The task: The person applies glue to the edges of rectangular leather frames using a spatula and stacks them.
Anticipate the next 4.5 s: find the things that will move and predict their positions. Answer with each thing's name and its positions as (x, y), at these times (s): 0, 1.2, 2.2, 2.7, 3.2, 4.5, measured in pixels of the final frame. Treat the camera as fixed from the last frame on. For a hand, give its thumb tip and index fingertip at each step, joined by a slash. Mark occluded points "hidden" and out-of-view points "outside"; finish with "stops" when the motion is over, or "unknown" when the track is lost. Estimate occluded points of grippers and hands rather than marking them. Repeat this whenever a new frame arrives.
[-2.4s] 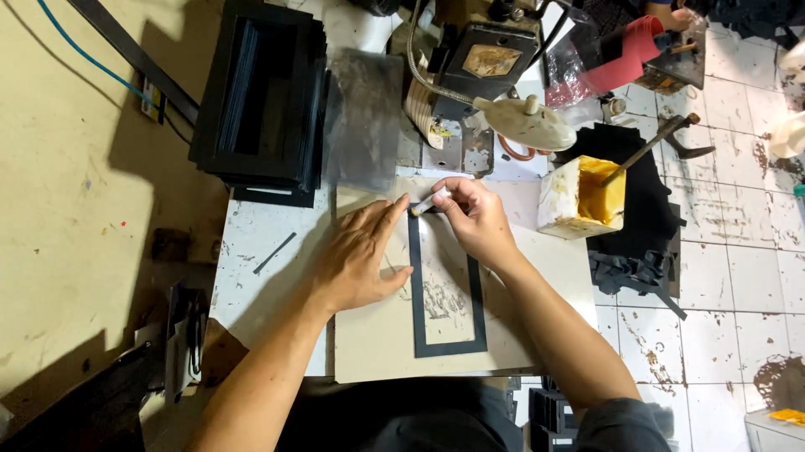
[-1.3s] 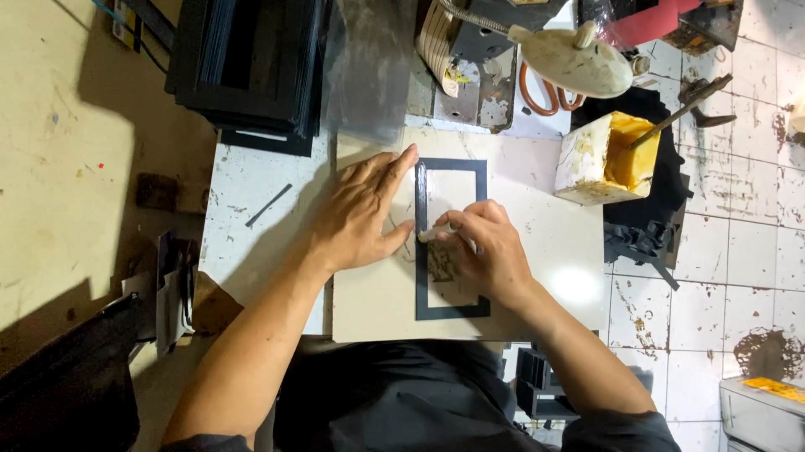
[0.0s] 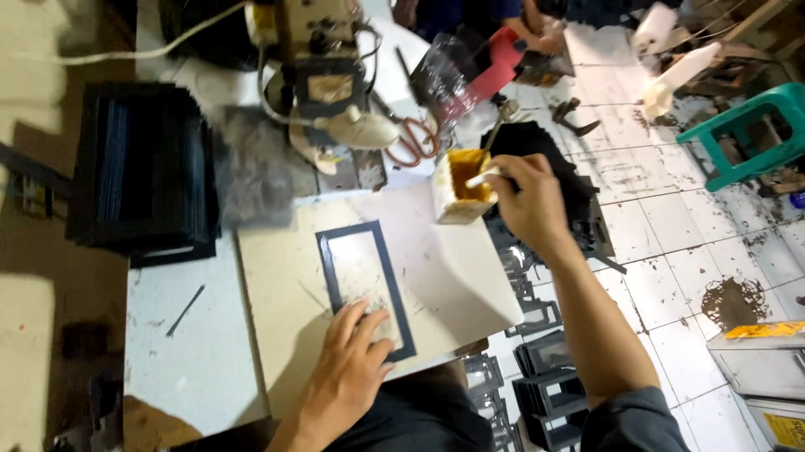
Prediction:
black rectangular leather frame: (365, 295) (362, 304) (360, 299) (360, 299) (380, 302) (362, 303)
small white glue spatula: (483, 178) (363, 281) (332, 329) (380, 331) (477, 175) (338, 243)
left hand: (393, 368)/(389, 348) (301, 311)/(281, 273) (298, 307)/(271, 267) (291, 303)/(270, 263) (354, 338)/(365, 322) (321, 290)/(292, 230)
right hand: (488, 178)/(490, 165) (376, 280)/(365, 268) (344, 333)/(328, 323) (394, 336)/(378, 325) (483, 175)/(482, 162) (346, 245)/(340, 231)

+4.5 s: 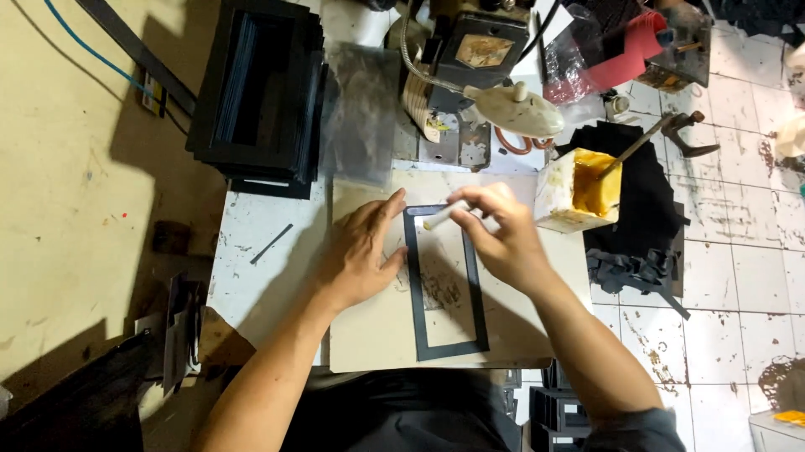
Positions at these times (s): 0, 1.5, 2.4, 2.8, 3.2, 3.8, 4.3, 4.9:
black rectangular leather frame: (445, 281) (445, 281) (447, 275) (441, 277) (452, 285) (462, 301) stops
small white glue spatula: (444, 215) (430, 306) (606, 218) (592, 184) (601, 188) (433, 265) (407, 265) (408, 316)
left hand: (404, 254)/(398, 188) (402, 248)/(391, 189) (452, 317)/(453, 282) (383, 326)/(400, 327) (381, 310)/(365, 260) (381, 256)/(369, 217) stops
right hand: (452, 219)/(450, 203) (443, 311)/(433, 295) (616, 225)/(625, 209) (600, 177)/(601, 168) (612, 180)/(611, 175) (445, 273)/(439, 255) (415, 272)/(409, 254) (421, 321)/(411, 308)

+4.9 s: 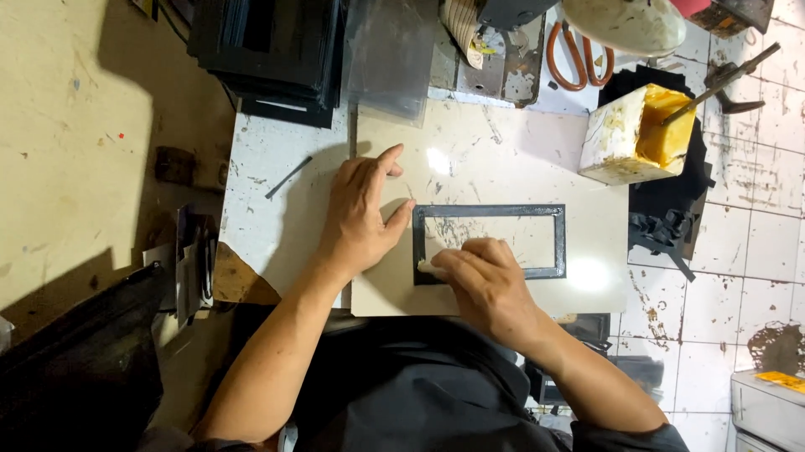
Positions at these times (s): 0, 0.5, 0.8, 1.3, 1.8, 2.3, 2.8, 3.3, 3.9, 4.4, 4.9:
small white glue spatula: (434, 266) (536, 191) (542, 113) (557, 129) stops
clear plastic sheet: hidden hidden hidden hidden (425, 24) (534, 208) (493, 261) (495, 262) (489, 261) stops
left hand: (411, 204)/(399, 147) (408, 203)/(403, 149) (448, 255)/(463, 210) (449, 283)/(468, 234) (434, 118)/(416, 51) (461, 192)/(469, 165) (399, 294)/(402, 297) (416, 278)/(407, 289) (412, 275)/(404, 288) (410, 275)/(404, 286) (407, 273)/(398, 285)
right hand: (447, 272)/(439, 258) (555, 214)/(553, 199) (547, 159)/(541, 121) (578, 208)/(574, 185) (580, 230)/(571, 212) (582, 251)/(594, 217) (558, 291)/(548, 283) (560, 282)/(557, 268) (554, 274)/(569, 256) (551, 273)/(565, 269) (546, 272)/(558, 272)

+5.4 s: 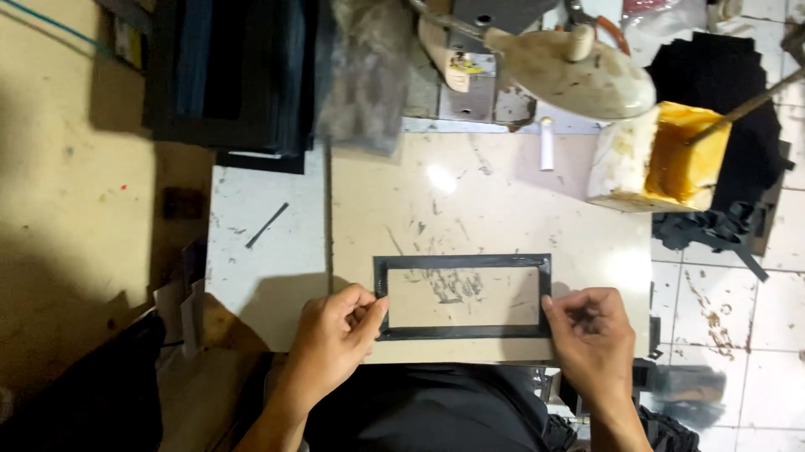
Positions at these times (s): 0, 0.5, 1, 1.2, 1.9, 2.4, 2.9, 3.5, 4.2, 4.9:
left hand: (386, 306)/(378, 318) (387, 305)/(375, 320) (358, 298)/(348, 308) (420, 337)/(419, 331) (460, 364)/(454, 327) (389, 358)/(370, 327) (386, 357)/(369, 328) (381, 292)/(373, 257) (470, 286)/(469, 257) (526, 318)/(527, 257)
right hand: (546, 306)/(562, 304) (545, 299)/(565, 301) (548, 303)/(576, 289) (476, 326)/(532, 276) (539, 314)/(606, 270) (402, 307)/(424, 236) (385, 287)/(391, 204) (427, 253)/(454, 192) (514, 250)/(566, 204) (532, 271)/(582, 221)

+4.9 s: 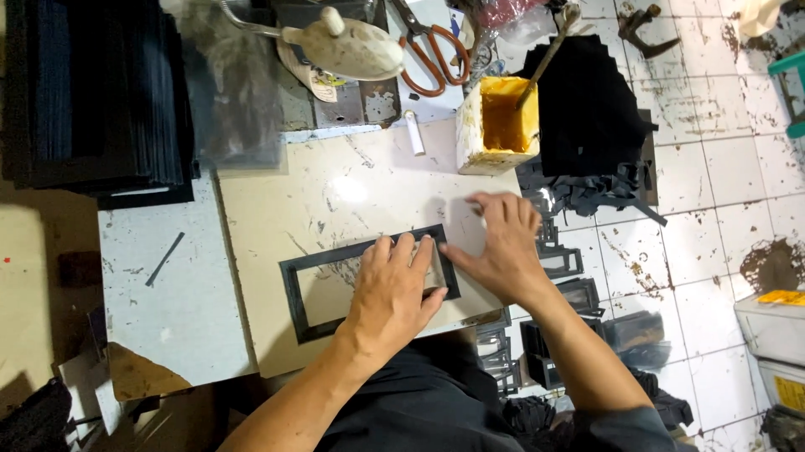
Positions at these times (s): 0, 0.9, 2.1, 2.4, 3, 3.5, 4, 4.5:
black rectangular leather frame: (370, 284) (386, 287) (711, 330) (631, 314) (513, 289) stops
clear plastic sheet: (370, 284) (386, 287) (711, 332) (631, 314) (513, 289) stops
left hand: (442, 292)/(427, 238) (321, 275)/(290, 252) (530, 266)/(530, 224) (493, 265)/(496, 235) (486, 265)/(490, 237) (489, 268)/(491, 239) (484, 268)/(488, 240) (515, 303)/(511, 255)
right hand: (444, 252)/(469, 198) (435, 231)/(416, 178) (709, 354)/(704, 341) (615, 329)/(615, 322) (515, 304)/(515, 297) (502, 303)/(502, 297) (460, 310)/(460, 305) (662, 274)/(589, 231)

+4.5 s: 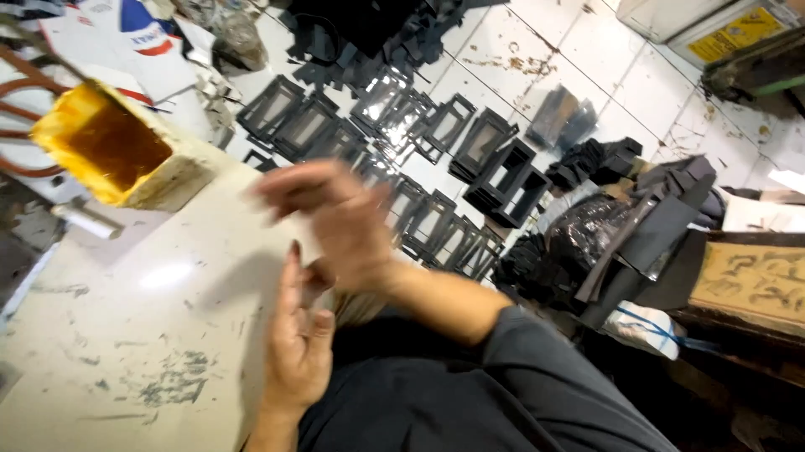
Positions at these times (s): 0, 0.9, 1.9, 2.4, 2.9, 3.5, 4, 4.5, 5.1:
small white glue spatula: (87, 221) (87, 221) (119, 186) (141, 257) (131, 107) (119, 111) (152, 108) outside (61, 302)
black rectangular leather frame: hidden outside outside outside (180, 354) (175, 347) stops
left hand: (324, 306)/(298, 255) (191, 378)/(147, 333) outside outside (128, 364)/(48, 337) (146, 364)/(43, 331) (124, 364)/(26, 342) (111, 370)/(5, 349) (114, 369)/outside
right hand: (397, 188)/(297, 208) (99, 246)/outside (141, 205)/(136, 185) (155, 257)/(144, 241) (127, 96)/(116, 76) (100, 105)/(93, 78) (117, 86)/(132, 81) outside (46, 295)/(48, 289)

